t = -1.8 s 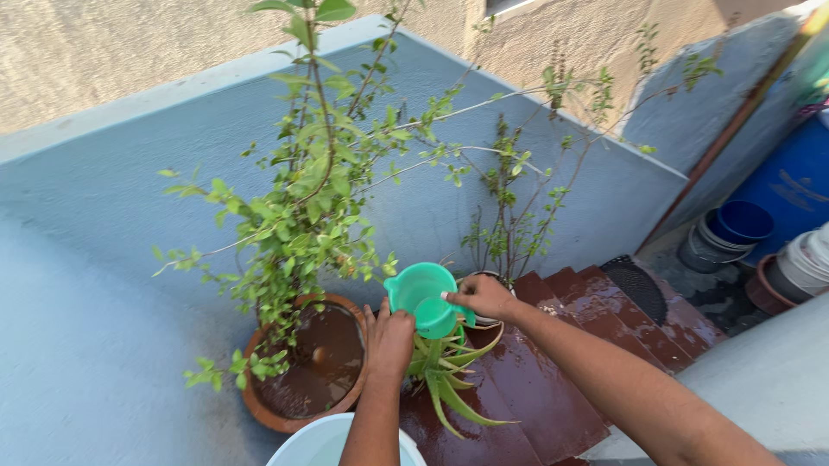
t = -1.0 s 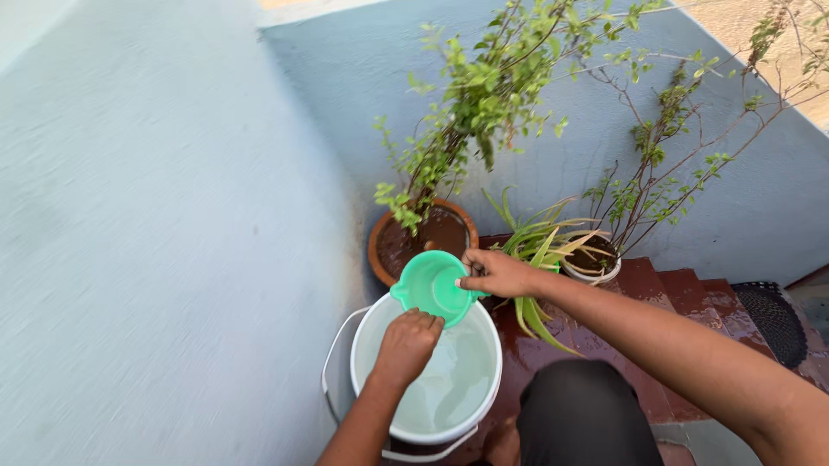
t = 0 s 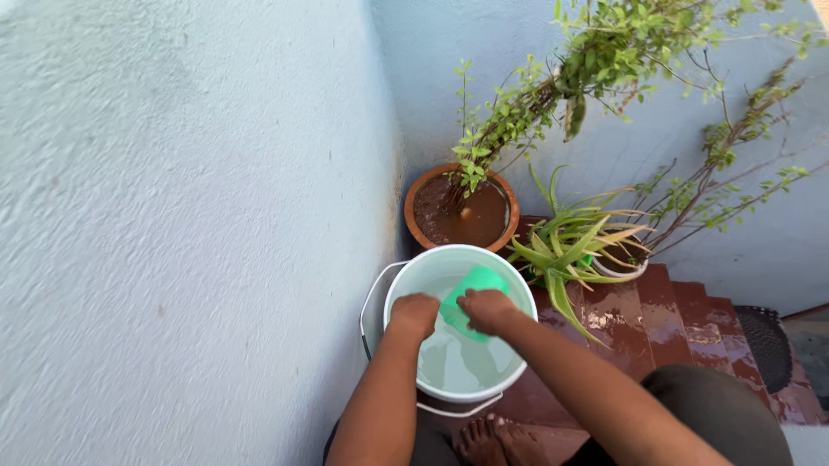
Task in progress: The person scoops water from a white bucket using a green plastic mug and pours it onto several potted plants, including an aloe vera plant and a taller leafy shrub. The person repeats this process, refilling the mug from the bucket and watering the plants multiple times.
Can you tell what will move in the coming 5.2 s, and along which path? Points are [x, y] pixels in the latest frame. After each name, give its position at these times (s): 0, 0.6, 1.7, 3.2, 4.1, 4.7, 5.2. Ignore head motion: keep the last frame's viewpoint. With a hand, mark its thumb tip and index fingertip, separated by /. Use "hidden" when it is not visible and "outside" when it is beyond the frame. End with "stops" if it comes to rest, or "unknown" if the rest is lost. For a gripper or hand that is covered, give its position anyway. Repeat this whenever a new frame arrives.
green plastic mug: [475, 299] [467, 312] [487, 312] [624, 230] [667, 220] [657, 229] [657, 231]
left hand: [425, 324]/[427, 316] [420, 334]/[417, 319] [483, 340]/[481, 337] [509, 217]/[498, 215] [512, 219]/[525, 224] [570, 284]/[552, 245] [545, 238]/[533, 231]
right hand: [471, 327]/[466, 304] [463, 336]/[460, 323] [505, 304]/[514, 309] [588, 258]/[656, 220] [636, 235]/[714, 220] [630, 246]/[697, 222] [628, 246]/[704, 225]

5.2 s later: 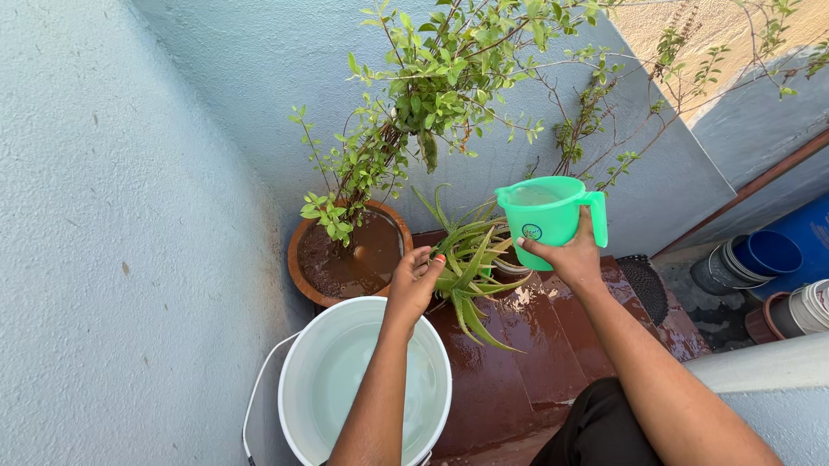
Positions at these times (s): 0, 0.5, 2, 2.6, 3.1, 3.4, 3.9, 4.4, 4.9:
left hand: [440, 258]/[430, 249] [441, 256]/[432, 248] [448, 254]/[442, 252] stops
right hand: [522, 244]/[585, 205] [521, 246]/[583, 207] [520, 241]/[569, 205] [523, 236]/[570, 201] [517, 241]/[578, 201] [520, 236]/[573, 199] [519, 241]/[565, 206] [521, 235]/[577, 198] [517, 242]/[566, 203]

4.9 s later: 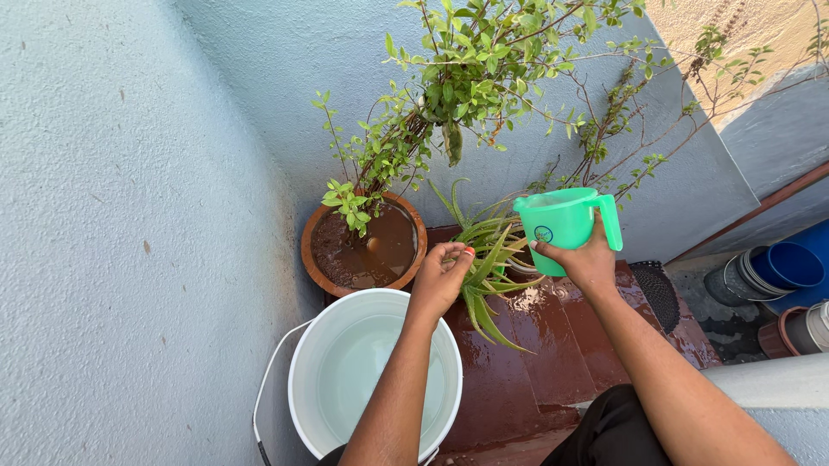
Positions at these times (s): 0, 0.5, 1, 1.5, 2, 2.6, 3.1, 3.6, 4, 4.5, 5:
green plastic mug: [560, 229] [562, 223] [567, 220] [552, 233] [564, 223] [564, 218] [528, 233] [502, 243] [531, 229] [556, 231] [583, 218]
left hand: [472, 251]/[463, 248] [472, 251]/[465, 248] [472, 253]/[465, 249] [471, 252]/[464, 249] [472, 253]/[464, 249] [461, 248]/[455, 245] [433, 235]/[432, 233] [441, 238]/[439, 234] stops
right hand: [536, 244]/[587, 207] [537, 239]/[585, 206] [542, 236]/[599, 202] [531, 249]/[586, 211] [538, 240]/[600, 203] [539, 243]/[593, 202] [520, 271]/[547, 212] [497, 289]/[518, 225] [520, 266]/[560, 203] [537, 256]/[596, 206] [555, 235]/[614, 201]

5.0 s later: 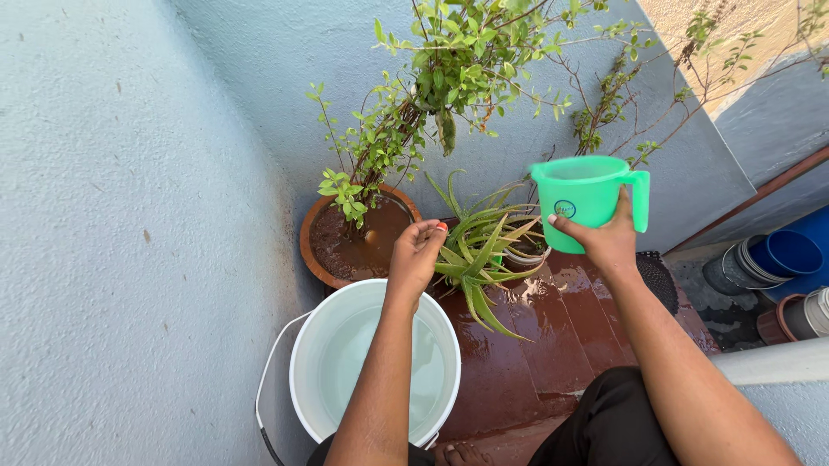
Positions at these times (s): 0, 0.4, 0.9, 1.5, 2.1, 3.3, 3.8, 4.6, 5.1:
green plastic mug: [582, 202] [564, 222] [545, 221] [547, 237] [564, 210] [580, 216] [616, 193] [605, 190] [561, 222]
right hand: [554, 220]/[612, 184] [540, 240]/[597, 193] [536, 244]/[566, 198] [531, 255]/[565, 214] [542, 230]/[592, 192] [555, 234]/[624, 191] [575, 207]/[663, 186] [571, 209]/[646, 181] [538, 245]/[586, 195]

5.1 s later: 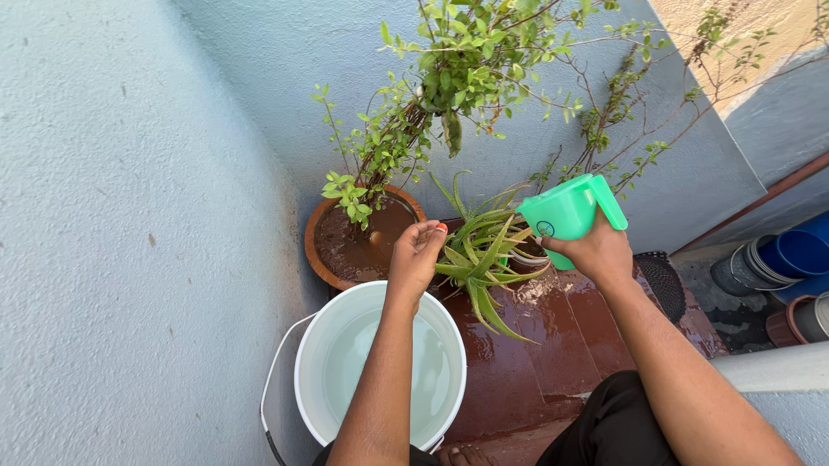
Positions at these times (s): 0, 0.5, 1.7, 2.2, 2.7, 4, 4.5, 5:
green plastic mug: [566, 220] [580, 195] [549, 172] [451, 191] [463, 202] [424, 222] [403, 251] [397, 272]
left hand: [442, 229]/[439, 226] [427, 226]/[426, 221] [333, 250]/[334, 244] [337, 254]/[341, 251] [342, 248]/[342, 243] [391, 266]/[356, 235] [383, 278]/[373, 261] [380, 292]/[372, 277]
right hand: [543, 242]/[591, 193] [553, 215]/[611, 176] [509, 183]/[586, 149] [437, 223]/[489, 160] [446, 225]/[497, 168] [417, 255]/[443, 199] [414, 292]/[436, 228] [429, 287]/[438, 233]

